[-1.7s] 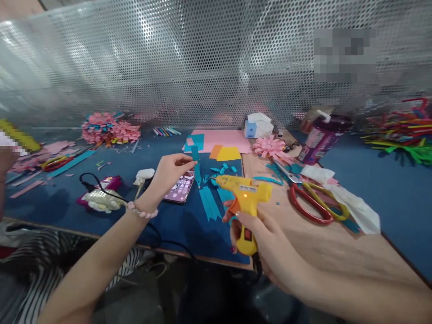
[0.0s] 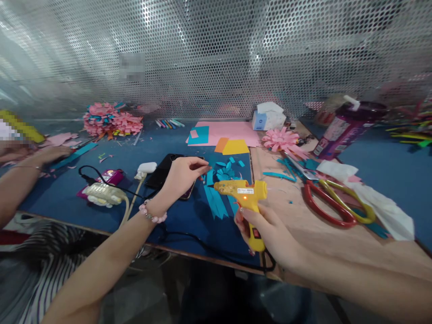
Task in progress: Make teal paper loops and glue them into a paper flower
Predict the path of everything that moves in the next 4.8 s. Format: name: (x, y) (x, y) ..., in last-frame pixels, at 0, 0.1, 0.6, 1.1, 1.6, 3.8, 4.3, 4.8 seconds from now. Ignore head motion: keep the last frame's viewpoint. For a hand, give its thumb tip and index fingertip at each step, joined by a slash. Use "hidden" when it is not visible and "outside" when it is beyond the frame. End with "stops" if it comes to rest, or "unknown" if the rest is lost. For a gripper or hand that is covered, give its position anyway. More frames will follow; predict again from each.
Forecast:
yellow hot glue gun: (247, 200) (247, 200) (248, 199) (247, 199) (246, 198) (139, 147) stops
teal paper strip: (209, 176) (209, 176) (209, 176) (208, 175) (208, 174) (197, 81) (243, 151) (261, 175)
left hand: (212, 167)/(211, 168) (212, 167)/(211, 168) (211, 167)/(210, 169) (209, 166)/(209, 167) (210, 165)/(208, 166) (204, 88)/(202, 92) (247, 157)/(243, 156) (268, 183)/(262, 183)

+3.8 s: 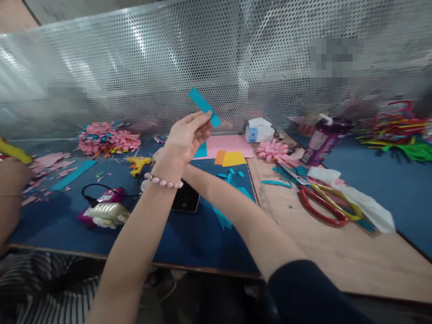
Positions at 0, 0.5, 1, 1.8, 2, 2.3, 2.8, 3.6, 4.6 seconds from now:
teal paper strip: (205, 108) (246, 164) (264, 184) (273, 195) (274, 195) (274, 198) stops
left hand: (210, 113)/(208, 116) (250, 169)/(246, 168) (270, 191)/(265, 191) (269, 195)/(271, 190) (268, 195)/(271, 191) (269, 197)/(273, 194) (270, 198)/(273, 194) (270, 199)/(272, 196) (269, 201)/(273, 198)

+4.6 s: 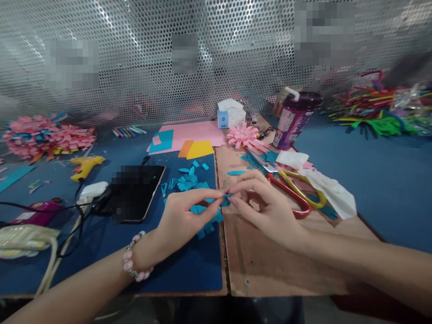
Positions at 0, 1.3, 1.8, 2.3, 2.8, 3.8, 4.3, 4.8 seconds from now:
teal paper strip: (226, 198) (228, 198) (226, 198) (228, 198) (224, 192) (211, 175) (165, 161) (159, 160)
left hand: (218, 201)/(224, 196) (222, 207)/(222, 204) (224, 209)/(225, 206) (220, 206)/(221, 206) (219, 200)/(221, 199) (210, 184)/(210, 180) (168, 164)/(168, 164) (161, 162)/(162, 163)
right hand: (232, 199)/(229, 195) (232, 205)/(227, 195) (232, 206)/(227, 203) (229, 207)/(225, 184) (242, 197)/(233, 186) (250, 159)/(249, 163) (247, 157)/(241, 158) (246, 156)/(241, 156)

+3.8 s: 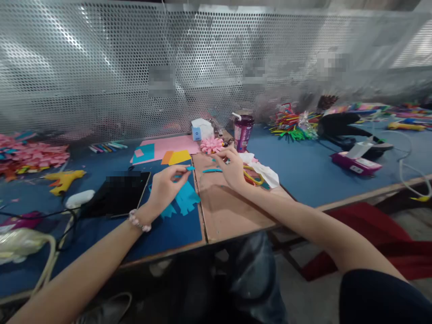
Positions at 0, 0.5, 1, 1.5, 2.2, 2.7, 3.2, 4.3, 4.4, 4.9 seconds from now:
teal paper strip: (190, 168) (154, 163) (148, 163) (146, 163) (167, 168) (181, 175) (186, 175) (192, 183) stops
left hand: (190, 174)/(189, 172) (157, 165)/(156, 166) (150, 165)/(151, 166) (148, 165)/(149, 166) (169, 172)/(167, 172) (184, 182)/(183, 179) (191, 184)/(192, 180) (188, 189)/(194, 185) (188, 191)/(194, 186) (188, 191)/(190, 189)
right hand: (214, 156)/(214, 159) (214, 157)/(210, 158) (213, 156)/(211, 157) (218, 155)/(213, 155) (201, 160)/(204, 166) (185, 176)/(179, 171) (191, 177)/(184, 176) (199, 186)/(194, 185) (200, 187)/(195, 187) (200, 184)/(198, 187)

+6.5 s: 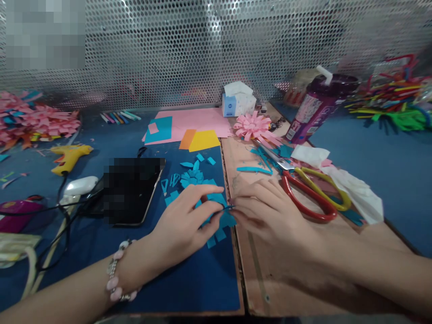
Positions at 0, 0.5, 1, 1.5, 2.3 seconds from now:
left hand: (216, 211)/(221, 211) (217, 211)/(221, 211) (216, 205)/(218, 181) (224, 212)/(227, 200) (152, 223)/(162, 206)
right hand: (236, 210)/(232, 207) (232, 215)/(231, 206) (241, 209)/(242, 216) (244, 211)/(242, 218) (204, 237)/(211, 188)

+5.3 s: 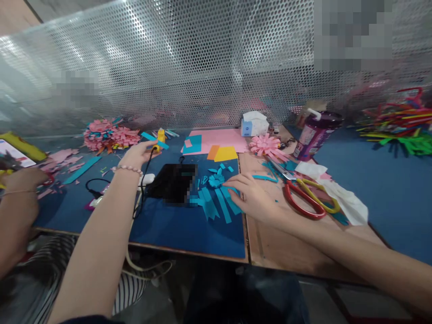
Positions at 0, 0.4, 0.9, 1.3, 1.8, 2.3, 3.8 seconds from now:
yellow hot glue gun: hidden (202, 132) (257, 149) (245, 192) stops
teal paper strip: hidden (191, 140) (189, 142) (203, 161) (207, 171) stops
right hand: (230, 187)/(222, 186) (210, 143)/(203, 148) (243, 153)/(242, 155) (231, 194)/(225, 198) (230, 199)/(232, 212) stops

